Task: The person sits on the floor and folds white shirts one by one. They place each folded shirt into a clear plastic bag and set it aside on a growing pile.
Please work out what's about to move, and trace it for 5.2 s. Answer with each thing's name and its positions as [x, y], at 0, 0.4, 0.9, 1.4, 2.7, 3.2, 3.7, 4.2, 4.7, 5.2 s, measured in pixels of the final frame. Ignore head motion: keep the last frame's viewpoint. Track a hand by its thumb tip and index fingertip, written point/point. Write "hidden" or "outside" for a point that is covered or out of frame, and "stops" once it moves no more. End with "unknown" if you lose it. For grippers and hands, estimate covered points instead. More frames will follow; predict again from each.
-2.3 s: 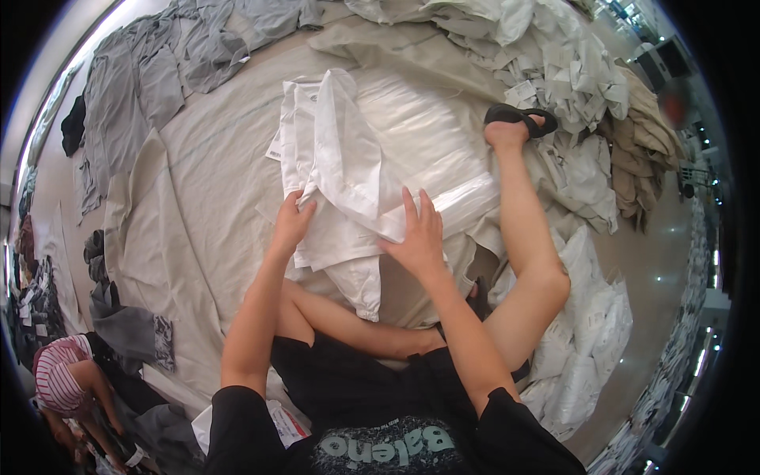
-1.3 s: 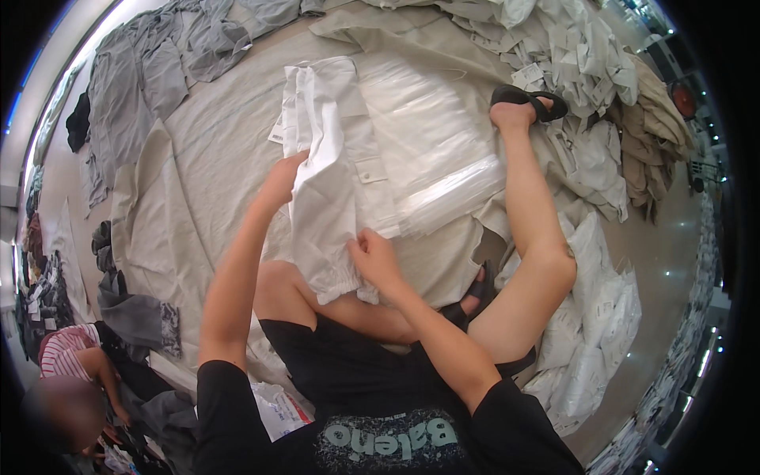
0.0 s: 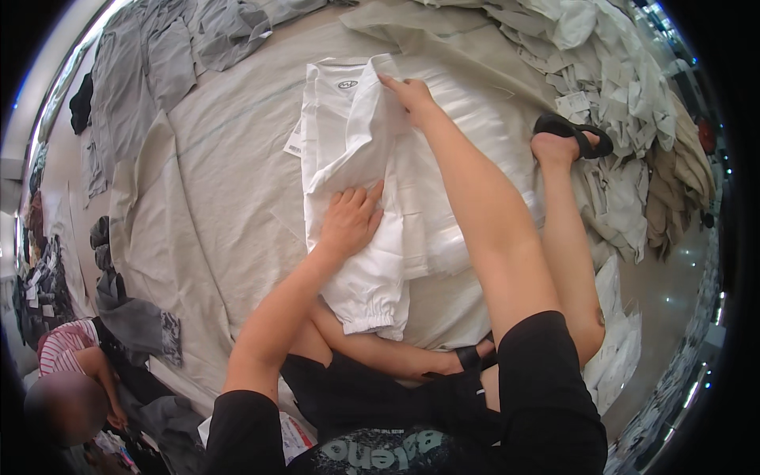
white shirt: [355, 184] [356, 184] [361, 241] [361, 241] [363, 231] [366, 238] [378, 243] [425, 249] [477, 303] [462, 317]
left hand: [380, 213]/[381, 184] [375, 187]/[373, 171] [273, 218]/[271, 200] [342, 216]/[332, 190] [325, 208]/[309, 203] [342, 229]/[320, 217] [372, 248]/[337, 221] [356, 254]/[358, 252] [331, 252]/[329, 251] [365, 271]/[372, 258]
right hand: [379, 78]/[400, 84] [439, 177]/[422, 167] [430, 232]/[408, 223] [347, 208]/[356, 174] [358, 220]/[367, 187] [393, 235]/[409, 210] [384, 250]/[410, 216] [420, 246]/[428, 225] [447, 311]/[457, 270] [446, 309]/[436, 273]

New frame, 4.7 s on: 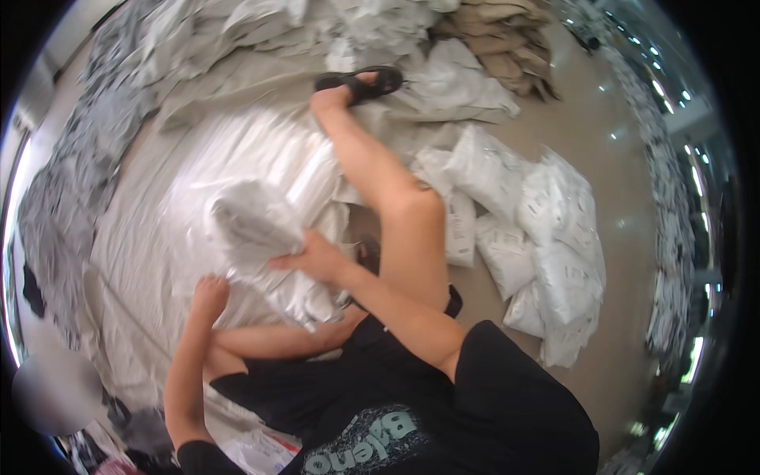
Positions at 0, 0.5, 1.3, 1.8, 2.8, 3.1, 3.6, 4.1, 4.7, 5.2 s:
white shirt: [268, 243] [268, 261] [265, 264] [273, 262] [272, 275] [275, 265] [298, 225] [267, 280] [265, 285] [232, 324]
clear plastic bag: [214, 226] [214, 226] [214, 226] [199, 250] [198, 230] [199, 241] [213, 252] [203, 224] [214, 271] [213, 259]
left hand: [225, 288]/[224, 288] [235, 282]/[236, 271] [254, 285]/[255, 274] [259, 268]/[258, 255] [266, 284]/[274, 272] [274, 280]/[277, 282] [223, 292]/[227, 290] [253, 292]/[251, 294] [208, 322]/[209, 305] [206, 329]/[206, 328]
right hand: [273, 267]/[268, 235] [269, 266]/[260, 248] [278, 265]/[273, 260] [297, 260]/[284, 243] [292, 274]/[276, 252] [303, 269]/[290, 246] [328, 257]/[317, 234] [289, 279]/[275, 251] [287, 287]/[273, 259] [277, 339]/[245, 294]

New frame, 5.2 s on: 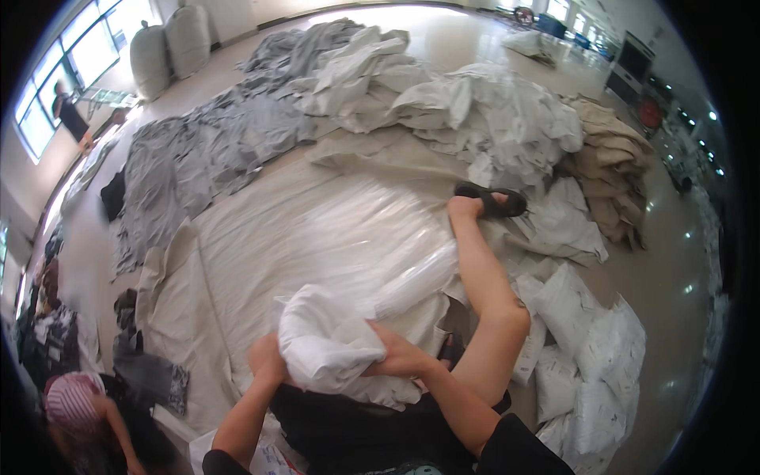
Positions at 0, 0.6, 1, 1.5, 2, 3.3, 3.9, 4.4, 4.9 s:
white shirt: [332, 344] [332, 337] [349, 330] [335, 314] [363, 298] [344, 289] [336, 277] [351, 278] [347, 287]
clear plastic bag: [327, 291] [315, 302] [326, 299] [296, 290] [318, 268] [345, 276] [336, 276] [351, 280] [347, 287]
left hand: [282, 341]/[280, 341] [280, 322]/[286, 314] [295, 313]/[294, 300] [351, 326]/[356, 313] [313, 319]/[309, 308] [314, 349]/[307, 332] [348, 341]/[341, 337] [357, 345]/[348, 345] [353, 353]/[353, 353]
right hand: [359, 373]/[348, 329] [352, 350]/[349, 334] [358, 341]/[363, 326] [353, 320]/[360, 315] [372, 293]/[364, 296] [345, 284]/[363, 272] [333, 276]/[370, 239] [369, 294]/[382, 269] [358, 331]/[356, 300]

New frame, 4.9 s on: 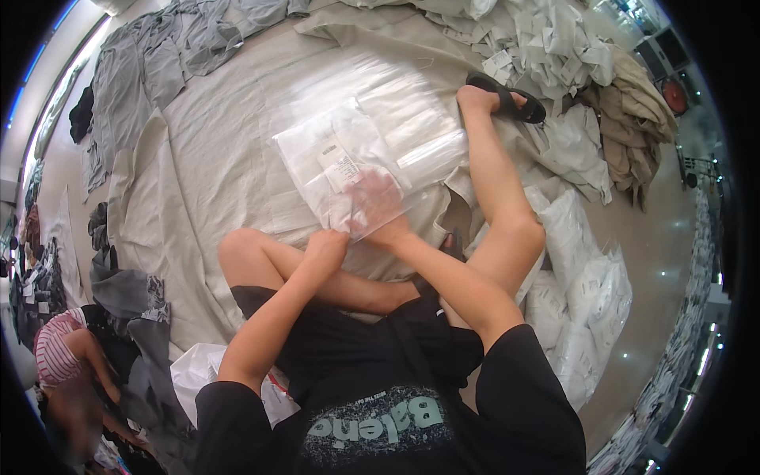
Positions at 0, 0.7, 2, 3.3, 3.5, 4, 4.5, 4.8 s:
white shirt: [338, 166] [350, 174] [360, 227] [333, 226] [329, 230] [349, 170] [356, 192] [357, 193]
clear plastic bag: [338, 166] [350, 173] [359, 222] [332, 222] [327, 226] [349, 166] [356, 192] [357, 193]
left hand: [339, 243]/[339, 244] [333, 247]/[337, 245] [399, 198]/[406, 190] [336, 195]/[338, 191] [326, 204]/[326, 203] [299, 145]/[294, 140] [337, 187]/[324, 164] [345, 175]/[316, 153]
right hand: [347, 218]/[349, 182] [421, 209]/[421, 201] [415, 205]/[413, 196] [361, 208]/[367, 203] [354, 212]/[364, 214] [398, 146]/[399, 140] [366, 179]/[374, 144] [357, 183]/[374, 151]

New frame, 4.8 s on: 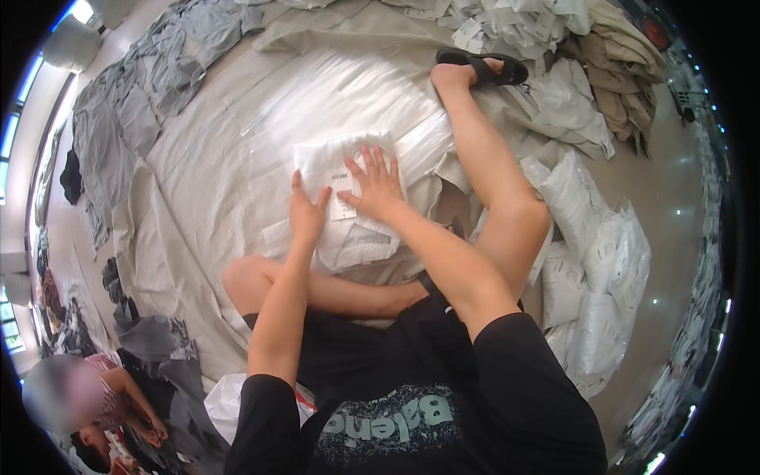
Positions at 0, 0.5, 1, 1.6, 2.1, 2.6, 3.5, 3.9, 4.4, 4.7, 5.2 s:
white shirt: [347, 199] [291, 197] [474, 162] [515, 211] [515, 211] [515, 211] hidden hidden hidden hidden hidden
clear plastic bag: [347, 199] [291, 197] [471, 161] [514, 208] [514, 208] [514, 208] hidden hidden hidden hidden hidden
white shirt: [568, 107] [568, 107] [568, 107] [568, 107] [552, 97] [566, 16] [146, 198] [165, 214] [254, 129] [277, 136] [297, 148]
left hand: [328, 187]/[295, 172] [254, 179]/[264, 174] [302, 154]/[315, 150] [324, 225]/[331, 177] [316, 235]/[330, 187] [341, 204]/[343, 166] [43, 114]/[55, 99] [56, 239]/[64, 228] [95, 79]/[95, 72] [243, 193]/[240, 179] [205, 236]/[187, 232]
right hand: [341, 193]/[350, 156] [345, 164]/[378, 143] [552, 150]/[534, 154] [561, 150]/[555, 142] [522, 109]/[528, 109] outside [265, 122]/[270, 111] outside outside [336, 146]/[332, 113] [271, 171]/[265, 156]

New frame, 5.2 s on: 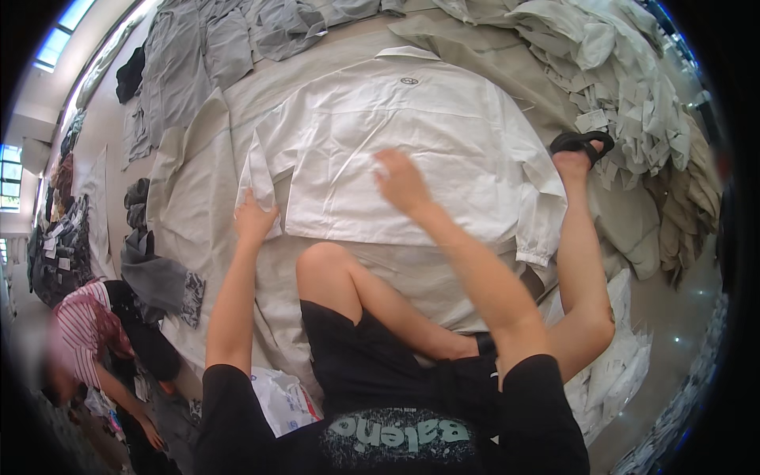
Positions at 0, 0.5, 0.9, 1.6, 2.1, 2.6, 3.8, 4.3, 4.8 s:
white shirt: [404, 160] [408, 155] [415, 158] [454, 167] [457, 163] [460, 157] [406, 164] [400, 170] [411, 172]
left hand: [267, 204]/[248, 190] [268, 152]/[278, 139] [308, 209]/[301, 201] [397, 124]/[397, 105] [377, 115]/[390, 100] [424, 144]/[419, 116] [355, 188]/[349, 180] [413, 237]/[406, 204] [414, 248]/[407, 236]
right hand: [376, 176]/[375, 157] [287, 164]/[293, 151] [404, 44]/[398, 43] [564, 150]/[566, 143] [417, 296]/[398, 286] [555, 184]/[569, 168] [440, 195]/[443, 169] [437, 145]/[434, 142] [407, 144]/[410, 121]

